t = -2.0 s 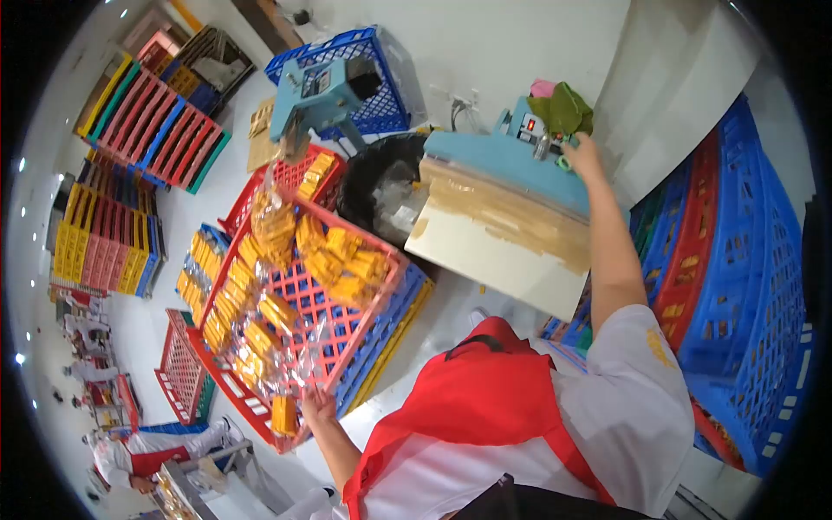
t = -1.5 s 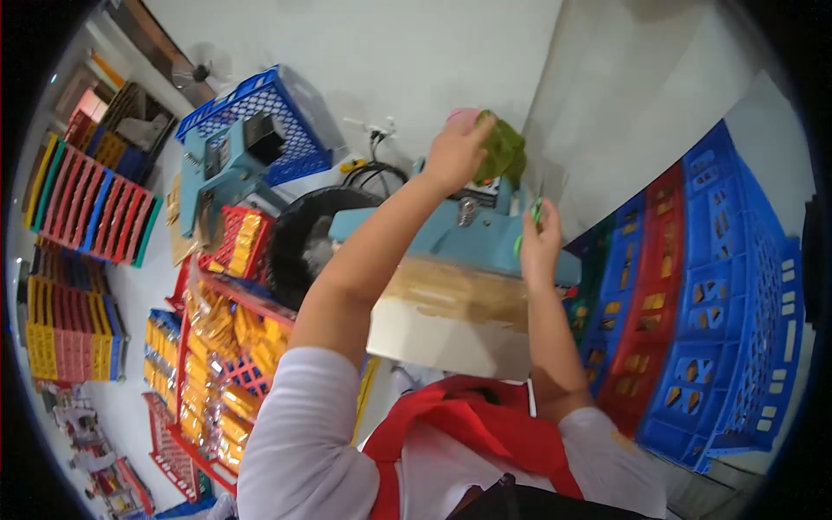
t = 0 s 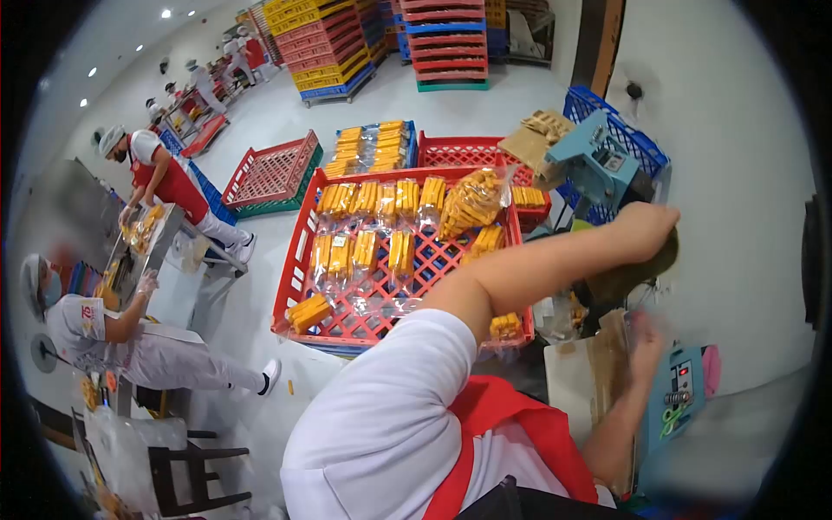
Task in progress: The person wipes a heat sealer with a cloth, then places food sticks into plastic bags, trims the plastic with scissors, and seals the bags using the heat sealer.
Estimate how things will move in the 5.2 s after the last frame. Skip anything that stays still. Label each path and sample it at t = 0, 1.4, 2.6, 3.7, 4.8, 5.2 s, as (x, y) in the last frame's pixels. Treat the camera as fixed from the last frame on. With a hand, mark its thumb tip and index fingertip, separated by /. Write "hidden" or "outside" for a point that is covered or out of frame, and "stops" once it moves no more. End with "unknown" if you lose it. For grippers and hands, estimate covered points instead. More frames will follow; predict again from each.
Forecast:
green cloth: (637, 264) (659, 321) (653, 293) (664, 292) (754, 355) (704, 356)
left hand: (664, 233)/(665, 224) (685, 331)/(687, 300) (667, 255)/(669, 274) (641, 252)/(667, 288) (452, 260)/(447, 257) (420, 324)/(413, 304)
right hand: (643, 323)/(649, 308) (667, 313)/(659, 291) (663, 284)/(651, 263) (686, 289)/(678, 292) (764, 331)/(776, 335) (700, 365)/(709, 364)

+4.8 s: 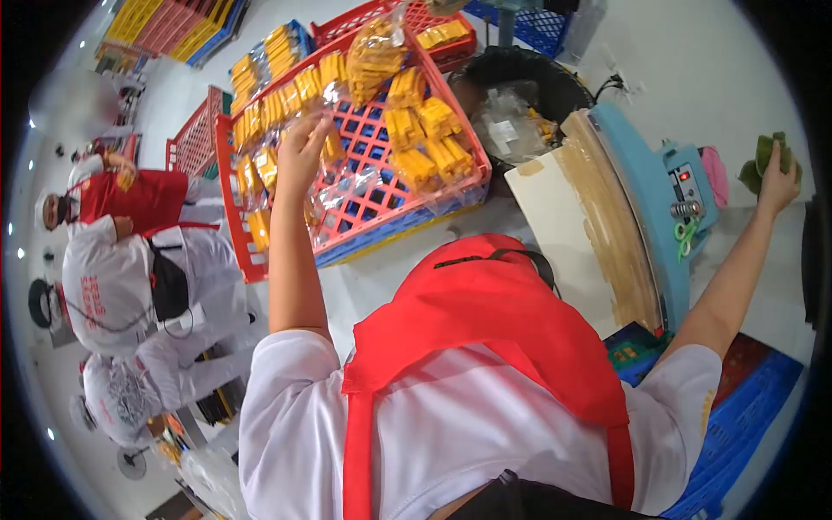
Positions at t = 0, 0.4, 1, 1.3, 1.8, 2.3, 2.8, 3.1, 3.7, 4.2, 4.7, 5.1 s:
green cloth: (767, 166) (705, 160) (708, 171) stops
clear bag of yellow food sticks: (406, 87) (406, 87) (406, 87) (406, 87) (418, 120) (514, 84) (583, 158) (589, 195) (587, 170) (594, 214) (586, 217) (590, 239)
left hand: (330, 126)/(328, 125) (351, 205)/(339, 188) (400, 131)/(383, 107) (397, 110)/(399, 92) (379, 76)/(397, 79) (443, 61)/(429, 31) (586, 127)/(603, 119) (609, 170)/(631, 177) (592, 139)/(591, 122) (608, 198)/(612, 180) (593, 202)/(590, 203) (619, 225)/(619, 226)
right hand: (772, 138)/(787, 147) (703, 170)/(712, 170) (659, 244)/(665, 226) (647, 255)/(658, 240) (517, 122)/(489, 119) (542, 133)/(541, 95) (615, 214)/(634, 170) (653, 218)/(675, 180) (623, 173)/(642, 153) (633, 224)/(635, 219) (617, 241)/(617, 241) (631, 246)/(632, 246)

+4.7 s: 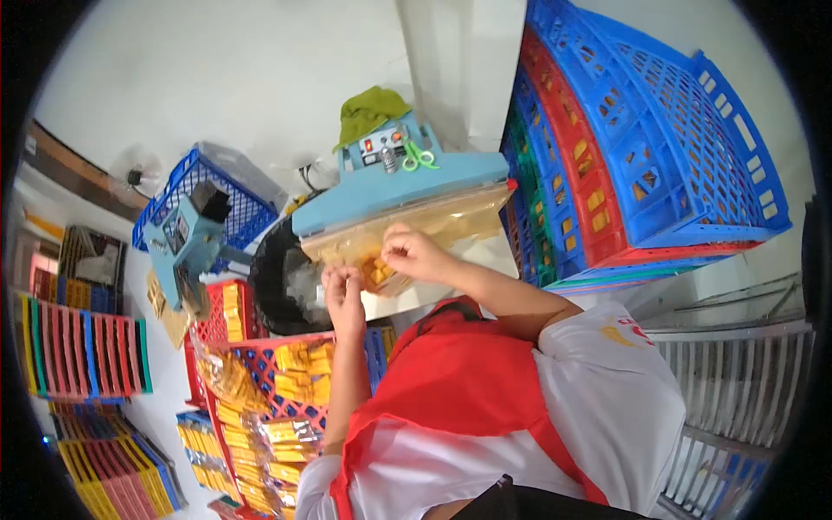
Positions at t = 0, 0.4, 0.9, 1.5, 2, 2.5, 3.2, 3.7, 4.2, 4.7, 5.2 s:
clear bag of yellow food sticks: (377, 270) (381, 284) (392, 275) (404, 279) (414, 279) (419, 269) (354, 259) (330, 268) stops
clear bag of yellow food sticks: (291, 386) (291, 386) (291, 386) (291, 386) (291, 386) (291, 386) (291, 386) (291, 386) (291, 386) (290, 384) (260, 327)
left hand: (353, 273)/(355, 275) (365, 261)/(368, 261) (364, 244)/(363, 241) (383, 259)/(392, 249) (397, 250)/(398, 242) (400, 245)/(395, 236) (337, 232)/(338, 229) (346, 297)/(328, 276) (331, 326)/(311, 313) (300, 401)/(292, 394) (194, 362)/(201, 334)
right hand: (386, 257)/(387, 256) (384, 252)/(383, 252) (389, 234)/(386, 216) (394, 239)/(388, 226) (407, 248)/(404, 252) (416, 224)/(419, 229) (355, 248)/(362, 232) (334, 251)/(341, 239) (335, 266)/(338, 248) (364, 251)/(382, 230) (282, 316)/(285, 336)

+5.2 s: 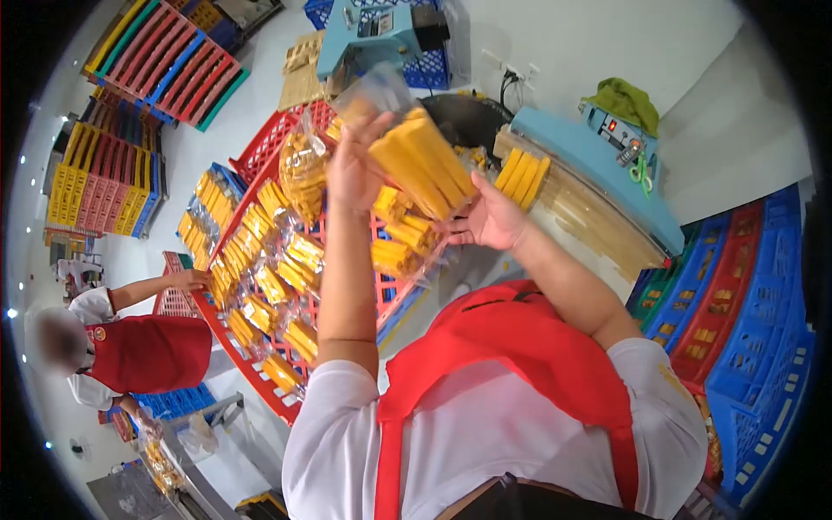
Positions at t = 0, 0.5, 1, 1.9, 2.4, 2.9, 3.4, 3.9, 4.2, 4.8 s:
clear bag of yellow food sticks: (416, 159) (444, 123) (479, 139) (575, 229) (581, 241) (575, 260) (580, 257) (576, 256) (567, 249) (541, 243)
left hand: (342, 126)/(373, 111) (426, 131)/(449, 89) (448, 122)/(499, 115) (591, 203)/(593, 186) (601, 207)/(599, 204) (596, 219)/(599, 220) (606, 208)/(606, 212) (605, 221)/(607, 219) (591, 217)/(598, 214) (570, 212)/(578, 212)
right hand: (472, 173)/(444, 189) (535, 161)/(501, 127) (518, 101)/(495, 98) (616, 220)/(621, 206) (621, 238)/(620, 234) (621, 244)/(619, 244) (629, 230)/(633, 233) (617, 231)/(616, 226) (611, 231)/(609, 227) (595, 221)/(605, 203)

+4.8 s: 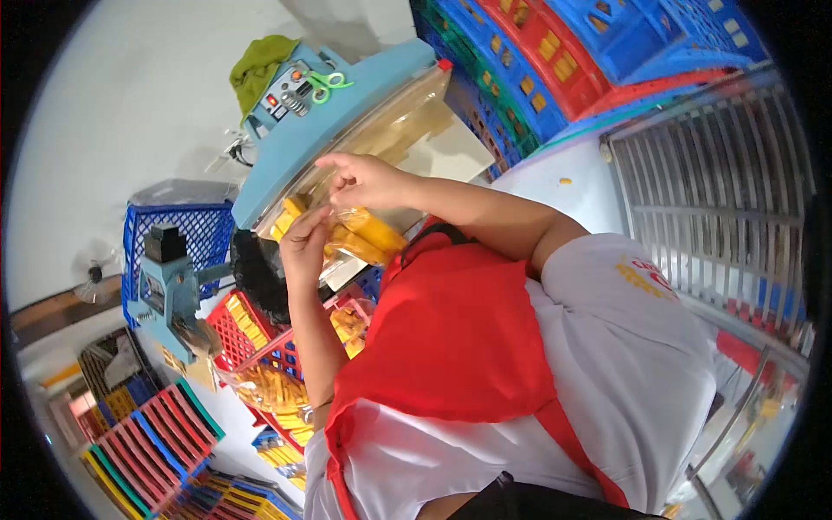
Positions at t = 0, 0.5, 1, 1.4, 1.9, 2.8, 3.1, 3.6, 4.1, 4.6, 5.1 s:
clear bag of yellow food sticks: (289, 218) (289, 218) (289, 218) (289, 218) (289, 218) (289, 218) (289, 218) (289, 242) (293, 237) stops
clear bag of yellow food sticks: (365, 235) (374, 243) (368, 253) (365, 248) (369, 240) (390, 198) (365, 181) (336, 197) (327, 211) stops
clear bag of yellow food sticks: (310, 339) (310, 339) (310, 339) (310, 339) (310, 339) (310, 339) (310, 339) (310, 339) (310, 339) (307, 338) (274, 317)
left hand: (324, 221)/(327, 208) (340, 219)/(339, 198) (332, 222)/(335, 209) (330, 217)/(332, 205) (333, 211)/(335, 198) (367, 174)/(354, 167) (338, 162)/(329, 160) (338, 213)/(313, 202) (339, 254)/(318, 244) (316, 346)/(311, 341) (210, 391)/(213, 376)
right hand: (336, 198)/(321, 175) (348, 208)/(357, 205) (341, 217)/(346, 211) (340, 213)/(346, 210) (342, 205)/(347, 203) (366, 151)/(368, 154) (348, 140)/(351, 143) (336, 181)/(333, 163) (322, 196)/(320, 183) (341, 174)/(344, 156) (264, 347)/(263, 354)

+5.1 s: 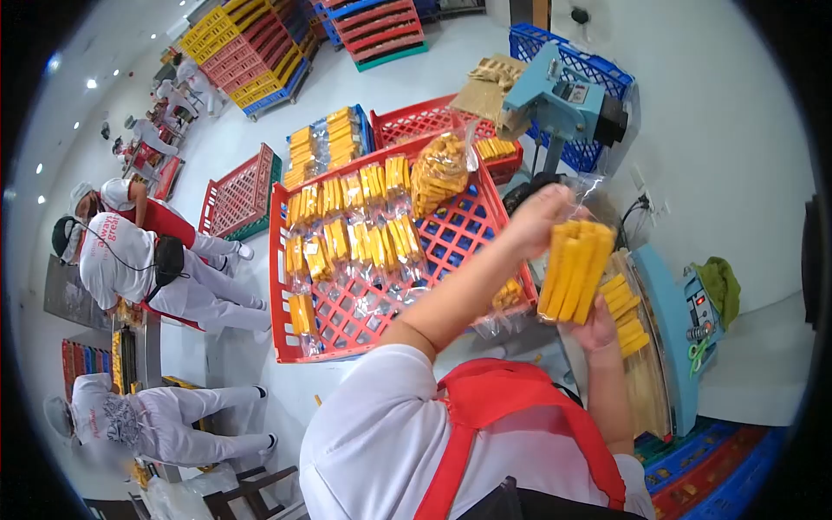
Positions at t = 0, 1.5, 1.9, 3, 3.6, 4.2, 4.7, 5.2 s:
clear bag of yellow food sticks: (573, 266) (658, 295) (662, 389) (632, 411) (617, 419) (615, 423) (608, 417) (610, 413)
left hand: (564, 187)/(573, 198) (678, 287)/(690, 301) (678, 385)/(690, 363) (662, 402)/(663, 402) (657, 397)/(657, 396) (651, 408)/(656, 407) (646, 412)/(649, 415) (646, 402)/(650, 405)
right hand: (600, 295)/(575, 267) (702, 307)/(712, 288) (678, 403)/(697, 398) (658, 427)/(658, 427) (657, 423)/(669, 416) (655, 428)/(666, 426) (651, 422)/(660, 418) (647, 414)/(643, 411)

